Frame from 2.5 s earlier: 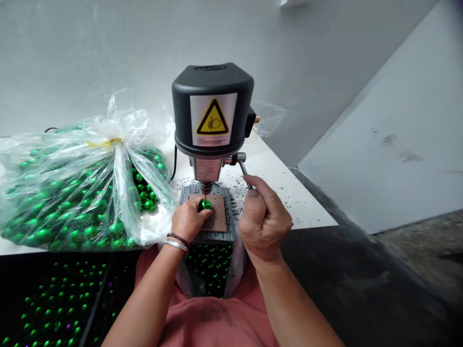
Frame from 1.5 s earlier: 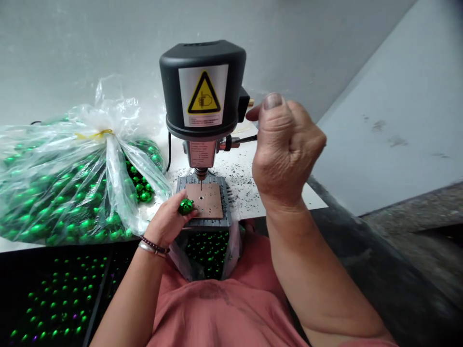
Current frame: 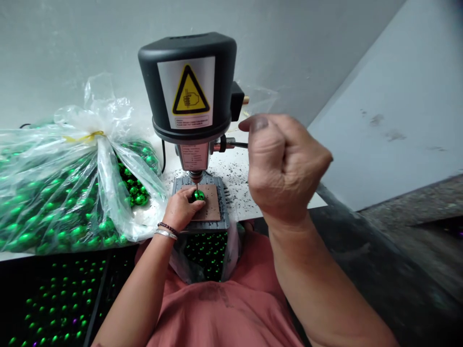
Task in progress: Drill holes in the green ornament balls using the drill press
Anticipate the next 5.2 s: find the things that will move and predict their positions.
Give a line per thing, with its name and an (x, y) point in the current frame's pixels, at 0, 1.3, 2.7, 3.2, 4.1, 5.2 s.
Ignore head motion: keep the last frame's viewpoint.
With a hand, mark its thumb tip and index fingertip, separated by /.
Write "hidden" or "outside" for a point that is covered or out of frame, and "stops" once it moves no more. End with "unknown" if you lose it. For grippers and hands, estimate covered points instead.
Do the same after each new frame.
drill press feed lever: (244, 146) (240, 162) (241, 136) (244, 138) (242, 131) (242, 154)
green ornament ball: hidden hidden (148, 193) (188, 199) (196, 196) (198, 197)
left hand: (203, 201)/(201, 192) (202, 201)/(198, 190) (155, 192)/(154, 187) (194, 202)/(191, 197) (199, 201)/(197, 191) (202, 201)/(199, 190)
right hand: (262, 122)/(238, 129) (256, 169)/(238, 148) (266, 101)/(238, 99) (264, 100)/(240, 106) (262, 54)/(238, 91) (254, 161)/(242, 141)

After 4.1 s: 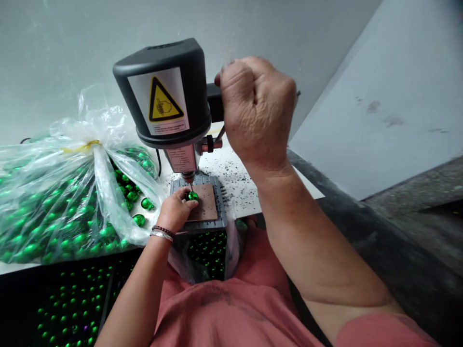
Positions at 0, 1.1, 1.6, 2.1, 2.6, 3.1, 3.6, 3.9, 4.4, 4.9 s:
drill press feed lever: (222, 132) (223, 155) (223, 161) (221, 154) (221, 132) (222, 134) (222, 133) (223, 135) (224, 138) (224, 155)
green ornament ball: (192, 198) (194, 198) (195, 198) (195, 199) (198, 245) hidden hidden hidden hidden hidden
green ornament ball: hidden hidden hidden hidden hidden (176, 209) (183, 199) (188, 195) (195, 197) (195, 197)
left hand: (195, 202)/(193, 192) (198, 202)/(195, 191) (198, 202)/(195, 193) (198, 202)/(194, 193) (197, 235)/(196, 221) (184, 210)/(180, 200) (188, 197)/(185, 195) (195, 198)/(192, 191) (200, 200)/(195, 190) (199, 201)/(195, 189)
right hand: (229, 61)/(214, 95) (235, 161)/(222, 142) (235, 172)/(222, 154) (235, 149)/(220, 132) (237, 78)/(214, 92) (239, 75)/(215, 92) (237, 74)/(214, 91) (241, 72)/(217, 91) (236, 88)/(214, 96) (233, 160)/(217, 144)

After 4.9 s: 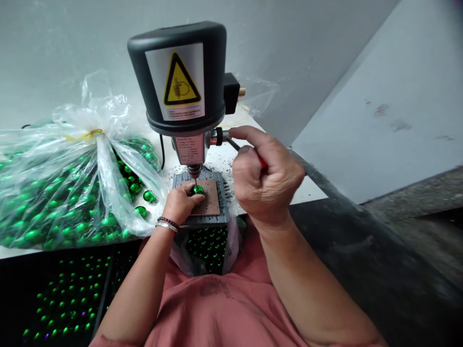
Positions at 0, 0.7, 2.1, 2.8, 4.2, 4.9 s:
drill press feed lever: (237, 147) (228, 156) (235, 123) (234, 117) (236, 117) (237, 151)
green ornament ball: hidden hidden (143, 191) (183, 191) (198, 192) (198, 192)
left hand: (202, 196)/(198, 184) (201, 196)/(199, 188) (153, 189)/(147, 182) (183, 187)/(184, 188) (202, 197)/(198, 189) (201, 197)/(198, 188)
right hand: (247, 152)/(230, 134) (237, 176)/(226, 162) (257, 69)/(232, 86) (251, 33)/(228, 75) (254, 15)/(229, 74) (247, 161)/(232, 146)

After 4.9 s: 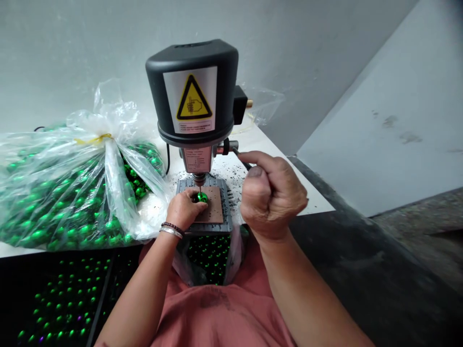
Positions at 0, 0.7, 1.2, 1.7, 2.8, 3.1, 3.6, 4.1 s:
drill press feed lever: (245, 163) (239, 168) (245, 143) (246, 144) (249, 144) (249, 144) (247, 157) (241, 161)
green ornament ball: (202, 199) (202, 199) (200, 215) hidden hidden hidden hidden hidden
green ornament ball: hidden hidden hidden (186, 217) (198, 198) stops
left hand: (205, 204)/(203, 195) (205, 203)/(201, 194) (204, 223)/(200, 208) (169, 192)/(189, 201) (203, 202)/(198, 189) (206, 204)/(203, 191) stops
right hand: (255, 173)/(241, 157) (247, 189)/(235, 176) (270, 109)/(246, 108) (270, 113)/(246, 114) (270, 114)/(246, 116) (267, 117)/(247, 119) (257, 158)/(238, 149) (250, 175)/(237, 161)

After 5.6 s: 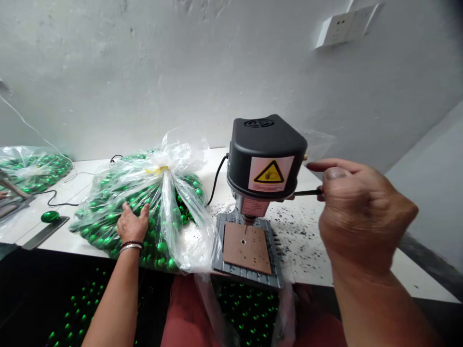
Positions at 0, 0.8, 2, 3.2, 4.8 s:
drill press feed lever: (308, 193) (309, 198) (313, 201) (327, 204) (319, 201)
tied plastic bag of green balls: (143, 209) (146, 201) stops
green ornament ball: hidden hidden (207, 217) (246, 237) (242, 239)
left hand: (148, 204)/(125, 204) (157, 223)/(149, 214) (203, 210)/(208, 208) (251, 245)/(245, 230) (248, 248)/(242, 236)
right hand: (332, 170)/(310, 164) (337, 188)/(314, 176) (334, 195)/(317, 184) (341, 201)/(318, 195) (341, 181)/(319, 192)

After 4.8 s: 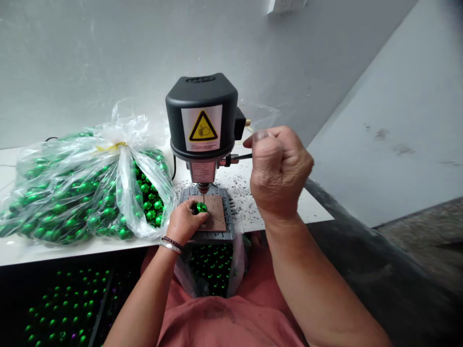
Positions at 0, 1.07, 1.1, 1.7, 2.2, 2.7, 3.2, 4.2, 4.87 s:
drill press feed lever: (247, 156) (248, 161) (249, 161) (251, 161) (252, 162) (252, 161) (254, 161) (241, 174) (244, 159)
green ornament ball: hidden (194, 207) (194, 207) (198, 207) (204, 206) (201, 206) (206, 206) (205, 207) (203, 235)
left hand: (206, 214)/(202, 206) (201, 211)/(197, 202) (201, 210)/(197, 201) (204, 211)/(201, 205) (207, 211)/(204, 202) (203, 211)/(203, 202) (209, 212)/(208, 200) (209, 212)/(209, 204) (208, 245)/(209, 230)
right hand: (261, 134)/(247, 149) (262, 141)/(248, 153) (262, 141)/(248, 154) (262, 145)/(250, 155) (265, 146)/(251, 156) (262, 148)/(251, 157) (264, 150)/(250, 160) (247, 187)/(242, 197) (264, 126)/(247, 156)

